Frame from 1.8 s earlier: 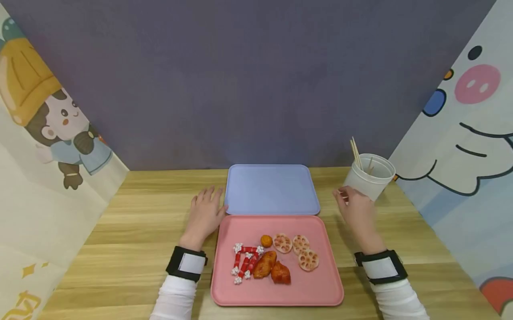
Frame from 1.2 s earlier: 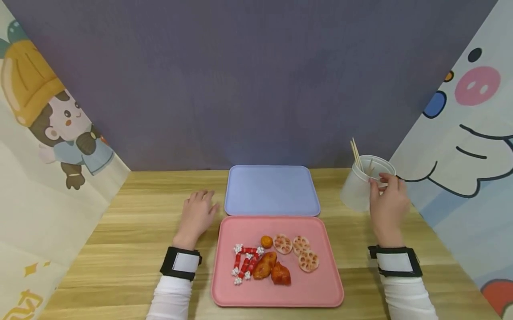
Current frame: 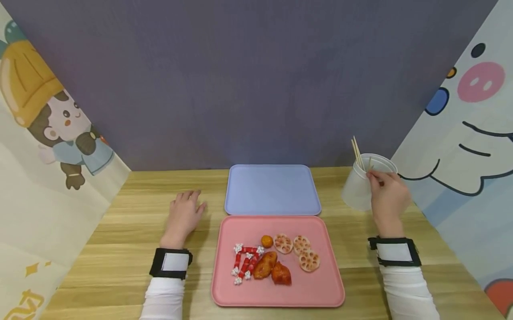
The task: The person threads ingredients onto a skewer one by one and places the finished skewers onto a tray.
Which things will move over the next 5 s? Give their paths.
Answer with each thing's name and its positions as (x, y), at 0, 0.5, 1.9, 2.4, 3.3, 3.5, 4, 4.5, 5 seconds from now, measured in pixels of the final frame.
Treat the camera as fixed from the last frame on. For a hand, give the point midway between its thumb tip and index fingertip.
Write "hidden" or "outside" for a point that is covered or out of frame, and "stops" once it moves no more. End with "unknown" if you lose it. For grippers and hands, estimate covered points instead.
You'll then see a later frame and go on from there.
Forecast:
wooden skewer: (369, 165) (369, 166) (405, 171) (415, 177) (336, 188) (327, 192) (312, 198) (302, 204) (299, 206)
left hand: (203, 198) (204, 199) (226, 189) (235, 185) (253, 184) (257, 186) (275, 193) (294, 205) (294, 213)
right hand: (377, 173) (378, 173) (438, 161) (451, 164) (360, 176) (350, 179) (334, 186) (325, 191) (321, 192)

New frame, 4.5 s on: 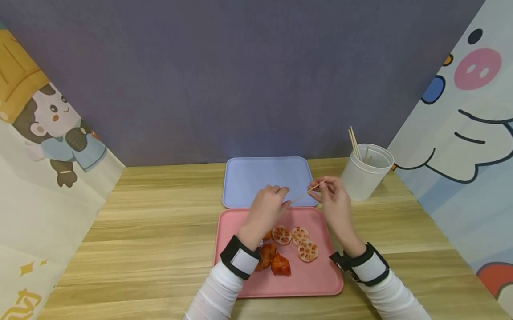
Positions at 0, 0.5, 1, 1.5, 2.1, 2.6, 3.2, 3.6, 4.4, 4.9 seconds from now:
wooden skewer: (301, 196) (297, 198) (290, 194) (281, 178) (279, 181) (281, 184) (284, 184) (293, 181) (302, 180) (301, 180)
left hand: (293, 198) (292, 206) (294, 201) (292, 193) (291, 191) (290, 190) (293, 195) (290, 213) (290, 242) (292, 241)
right hand: (323, 183) (319, 184) (317, 180) (319, 194) (311, 207) (306, 208) (312, 206) (323, 203) (331, 200) (330, 200)

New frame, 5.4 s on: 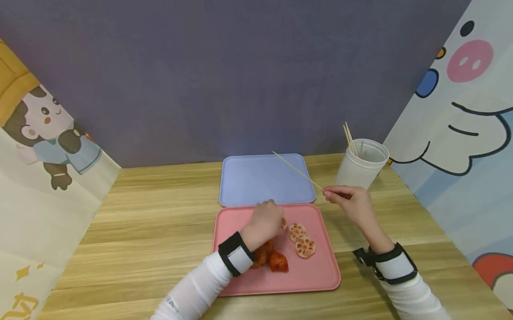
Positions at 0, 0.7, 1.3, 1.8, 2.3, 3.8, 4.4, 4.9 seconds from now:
wooden skewer: (299, 172) (293, 171) (287, 164) (283, 162) (281, 169) (275, 175) stops
lotus root slice: (281, 224) (252, 194) (240, 172) (235, 165) (232, 162) (230, 158) (232, 158) (236, 160)
left hand: (282, 227) (256, 195) (244, 171) (239, 164) (234, 160) (231, 152) (233, 153) (238, 156)
right hand: (329, 193) (326, 185) (321, 179) (317, 178) (317, 183) (314, 189) stops

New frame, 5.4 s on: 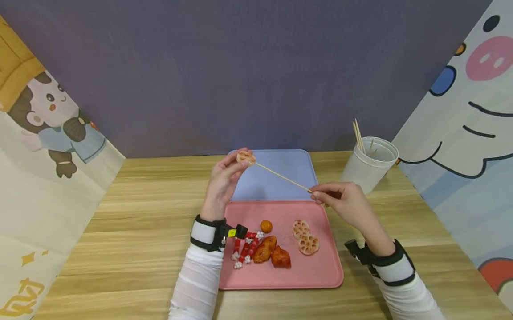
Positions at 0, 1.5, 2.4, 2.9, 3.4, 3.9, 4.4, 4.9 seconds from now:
lotus root slice: (246, 158) (251, 163) (261, 169) (261, 169) (266, 173) (278, 181) (283, 186) (290, 189)
left hand: (247, 155) (253, 162) (264, 168) (265, 167) (268, 170) (281, 180) (286, 186) (295, 191)
right hand: (315, 194) (308, 197) (305, 198) (305, 198) (304, 199) stops

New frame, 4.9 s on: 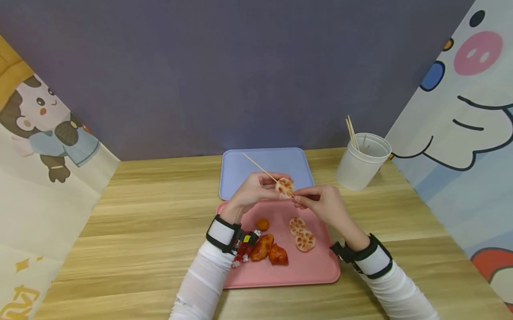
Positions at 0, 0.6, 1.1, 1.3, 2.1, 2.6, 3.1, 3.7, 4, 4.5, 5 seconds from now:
wooden skewer: (269, 175) (275, 169) (296, 167) (302, 169) (309, 173) (307, 173) (292, 171) (288, 166) (285, 166) (279, 168) (276, 174)
lotus root slice: (285, 187) (290, 183) (310, 182) (317, 184) (322, 188) (320, 186) (307, 182) (303, 176) (300, 177) (296, 179) (293, 183)
lotus root slice: (297, 226) (297, 226) (297, 226) (297, 226) (301, 227) (298, 226) (273, 202) (264, 186) (262, 183) (247, 171) (236, 163)
left hand: (290, 188) (291, 189) (299, 215) (299, 225) (302, 231) (301, 227) (278, 205) (268, 186) (263, 183) (249, 170) (237, 161)
right hand: (296, 198) (302, 194) (322, 192) (328, 193) (335, 198) (332, 196) (320, 190) (315, 184) (314, 184) (310, 186) (307, 189)

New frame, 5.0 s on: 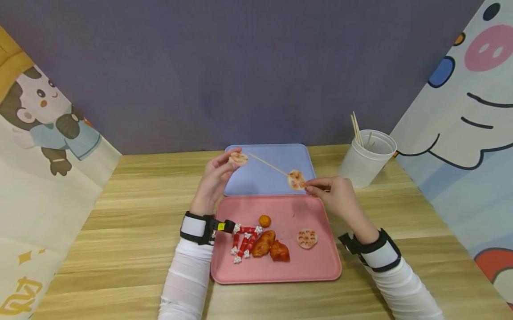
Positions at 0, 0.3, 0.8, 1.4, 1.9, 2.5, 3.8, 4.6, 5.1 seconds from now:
wooden skewer: (279, 171) (274, 175) (273, 175) (273, 175) (273, 176) (273, 177) (276, 178) stops
lotus root slice: (238, 159) (232, 156) (229, 154) (233, 156) (236, 158) (240, 161) (253, 166) (255, 170) (259, 174)
left hand: (239, 157) (234, 154) (231, 150) (236, 154) (238, 155) (242, 158) (252, 166) (255, 169) (257, 173)

